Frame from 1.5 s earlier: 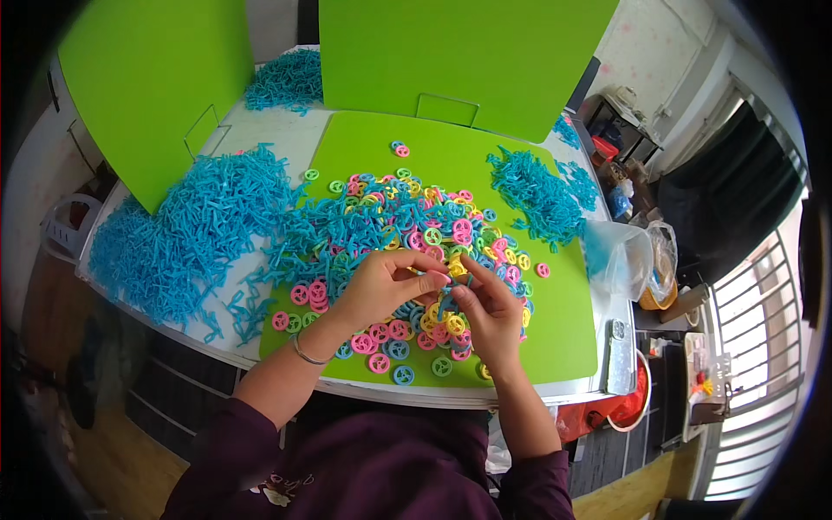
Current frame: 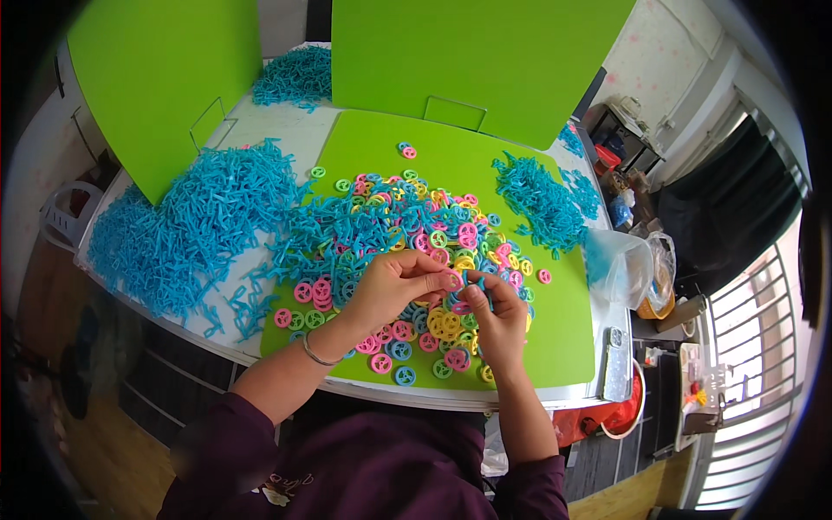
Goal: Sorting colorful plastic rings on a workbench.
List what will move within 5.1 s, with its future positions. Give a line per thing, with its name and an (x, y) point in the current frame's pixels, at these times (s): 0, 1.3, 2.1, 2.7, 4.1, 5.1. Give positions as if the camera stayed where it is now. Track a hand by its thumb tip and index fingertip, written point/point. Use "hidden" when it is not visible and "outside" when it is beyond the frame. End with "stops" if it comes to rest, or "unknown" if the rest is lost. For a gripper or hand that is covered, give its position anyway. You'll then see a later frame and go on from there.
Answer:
blue plastic toy frame: hidden hidden (378, 280) (442, 277) (476, 311) hidden
yellow plastic ring: hidden hidden hidden hidden (450, 279) (534, 383)
left hand: (445, 279)/(446, 275) (442, 281)/(449, 276) (376, 294)/(373, 273) (445, 287)/(447, 264) (440, 267)/(446, 271) (457, 320)/(458, 310)
right hand: (469, 289)/(466, 275) (451, 302)/(455, 279) (531, 445)/(538, 409) (457, 269)/(445, 262) (479, 286)/(466, 281) (534, 384)/(528, 390)

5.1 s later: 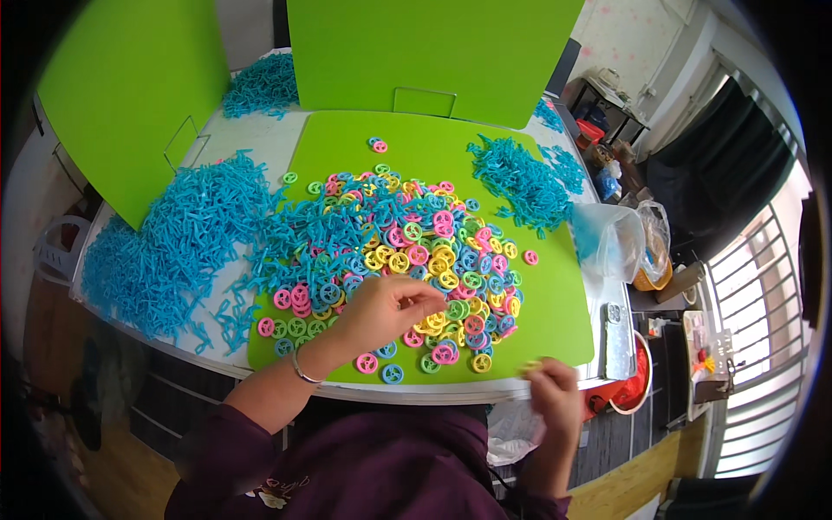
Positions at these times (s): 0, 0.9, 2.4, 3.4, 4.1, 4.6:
blue plastic toy frame: hidden (562, 337) (442, 303) (444, 315) (444, 301) (463, 272)
left hand: (440, 312)/(440, 302) (427, 285)/(425, 282) (423, 278)/(427, 270) (425, 288)/(432, 278) (422, 273)/(427, 266) (402, 296)/(397, 281)
right hand: (530, 370)/(525, 377) (572, 307)/(561, 304) (439, 290)/(438, 288) (440, 294)/(450, 276) (441, 309)/(431, 293) (466, 276)/(461, 266)

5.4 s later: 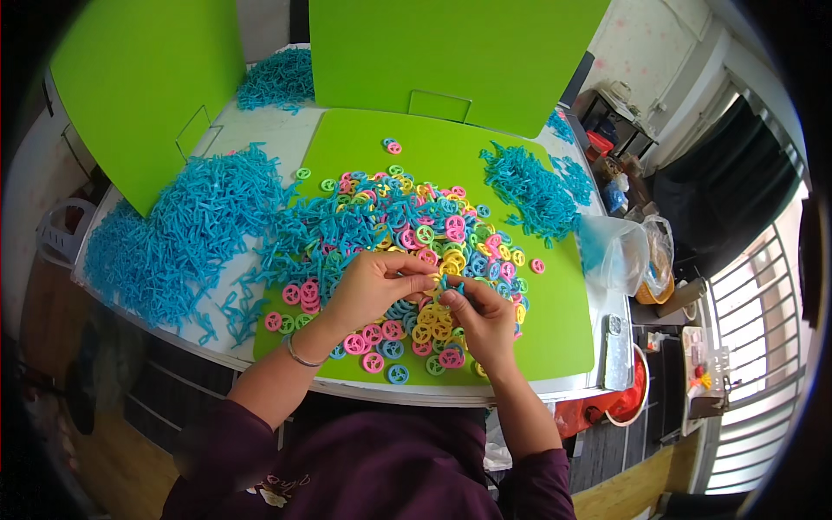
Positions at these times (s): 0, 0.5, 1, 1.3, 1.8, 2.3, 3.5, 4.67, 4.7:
yellow plastic ring: (435, 279) (433, 286) (441, 287) (505, 416) hidden hidden hidden hidden hidden
blue plastic toy frame: hidden hidden hidden hidden hidden (339, 262) (448, 296) (451, 303) (451, 303)
left hand: (430, 282)/(432, 278) (427, 279)/(431, 277) (428, 265)/(434, 253) (381, 235)/(377, 224) (308, 264)/(301, 242) (342, 278)/(341, 256) (412, 300)/(411, 288) (423, 274)/(429, 268) (425, 276)/(431, 267)
right hand: (446, 295)/(446, 280) (436, 302)/(441, 279) (449, 304)/(450, 282) (516, 427)/(512, 406) (503, 417)/(499, 392) (428, 377)/(423, 362) (467, 281)/(455, 271) (460, 278)/(454, 276) (461, 278)/(455, 277)

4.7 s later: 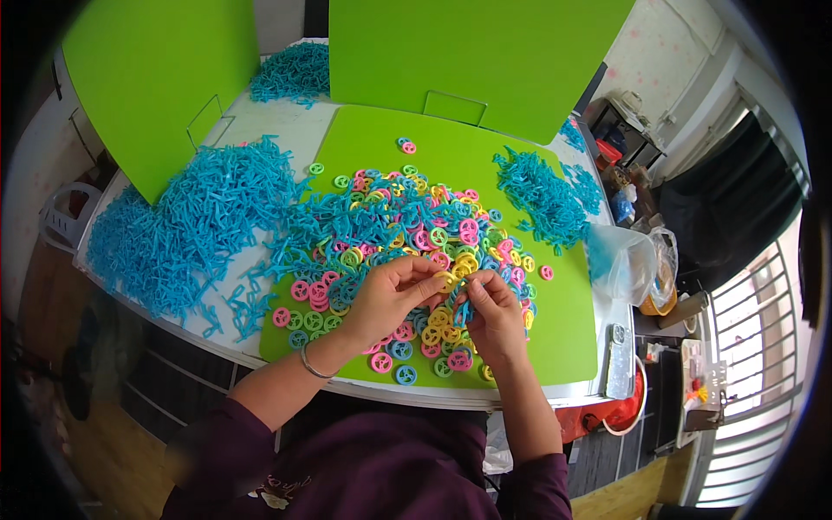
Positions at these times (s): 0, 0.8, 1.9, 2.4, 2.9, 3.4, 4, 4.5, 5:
blue plastic toy frame: (462, 305) (456, 318) (462, 290) (464, 280) (467, 282) (468, 288) (471, 272) (486, 273) (475, 282)
yellow plastic ring: (445, 281) (451, 292) (444, 284) (440, 295) (443, 294) (446, 291) (453, 292) (472, 289) (469, 304)
left hand: (437, 277)/(443, 269) (437, 288)/(448, 281) (431, 280)/(437, 275) (434, 286)/(438, 287) (432, 285)/(438, 286) (437, 289)/(438, 290) (445, 304)/(445, 288) (430, 325)/(436, 312) (434, 283)/(438, 277)
right hand: (473, 282)/(467, 280) (459, 290)/(453, 294) (457, 298)/(463, 287) (454, 293)/(460, 305) (456, 293)/(466, 307) (457, 291)/(472, 305) (472, 282)/(464, 285) (494, 276)/(486, 257) (485, 276)/(470, 269)

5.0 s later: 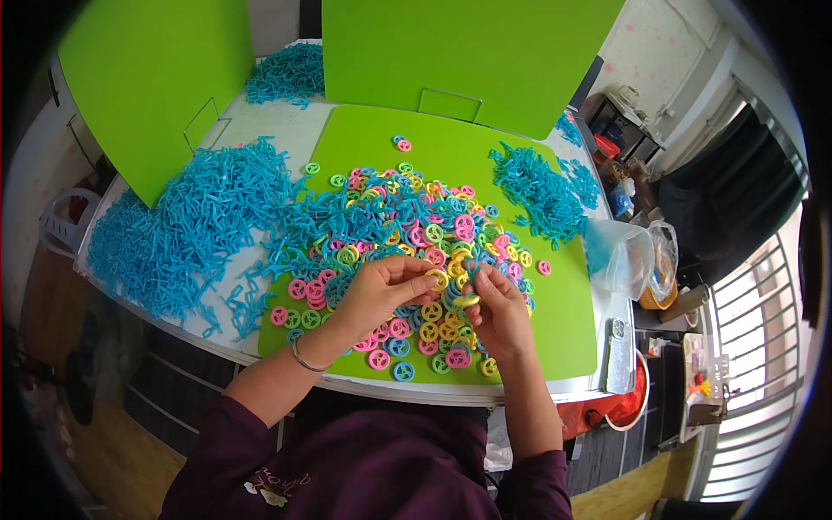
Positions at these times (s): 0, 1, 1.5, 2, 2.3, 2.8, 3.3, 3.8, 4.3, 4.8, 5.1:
blue plastic toy frame: (472, 278) hidden hidden (523, 423) hidden hidden hidden hidden hidden hidden hidden
blue plastic toy frame: hidden hidden hidden hidden (405, 253) (476, 260) (455, 299) (446, 297) hidden hidden hidden
left hand: (430, 280)/(434, 273) (425, 282)/(430, 279) (424, 266)/(432, 255) (394, 271)/(393, 255) (404, 267)/(401, 251) (427, 259)/(426, 246) (433, 278)/(434, 269) (428, 288)/(431, 279) (427, 279)/(428, 280) (424, 267)/(424, 271) (426, 269)/(423, 273)
right hand: (481, 271)/(466, 265) (442, 301)/(443, 277) (447, 299)/(450, 280) (540, 427)/(545, 401) (494, 367)/(494, 343) (487, 259)/(481, 251) (463, 271)/(457, 260) (452, 280)/(447, 275) (439, 292)/(439, 278) (436, 286)/(443, 269) (440, 284)/(443, 277)

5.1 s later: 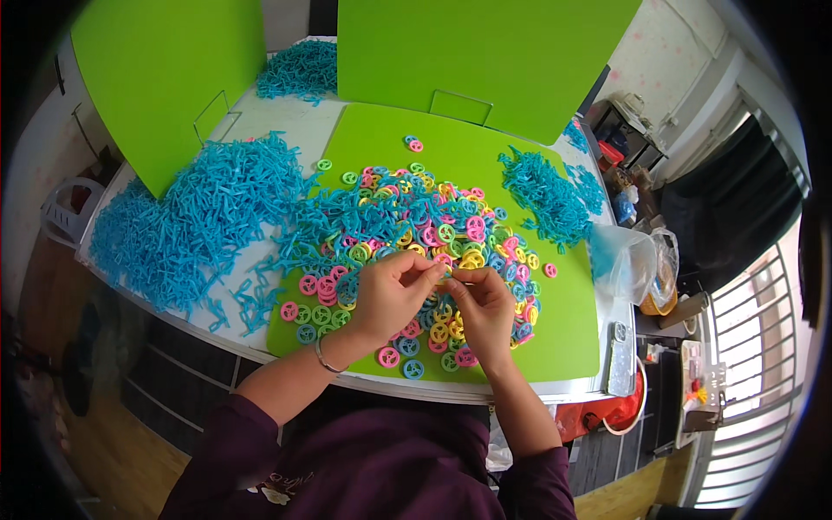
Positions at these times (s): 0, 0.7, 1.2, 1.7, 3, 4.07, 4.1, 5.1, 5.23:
blue plastic toy frame: hidden hidden hidden (495, 274) (460, 276) (457, 279) (457, 279) hidden hidden
yellow plastic ring: (445, 274) (448, 274) (471, 263) hidden hidden hidden hidden hidden hidden
left hand: (438, 268)/(435, 271) (442, 275)/(436, 274) (432, 269)/(437, 260) (438, 280)/(431, 275) (434, 275)/(433, 270) (435, 276)/(440, 257) (435, 273)/(441, 250) (440, 295)/(438, 282) (448, 303)/(450, 287)
right hand: (450, 283)/(454, 276) (454, 289)/(454, 284) (466, 280)/(478, 254) (450, 297)/(441, 267) (456, 287)/(456, 274) (458, 289)/(459, 272) (460, 288)/(461, 271) (483, 325)/(490, 293) (468, 292)/(469, 269)

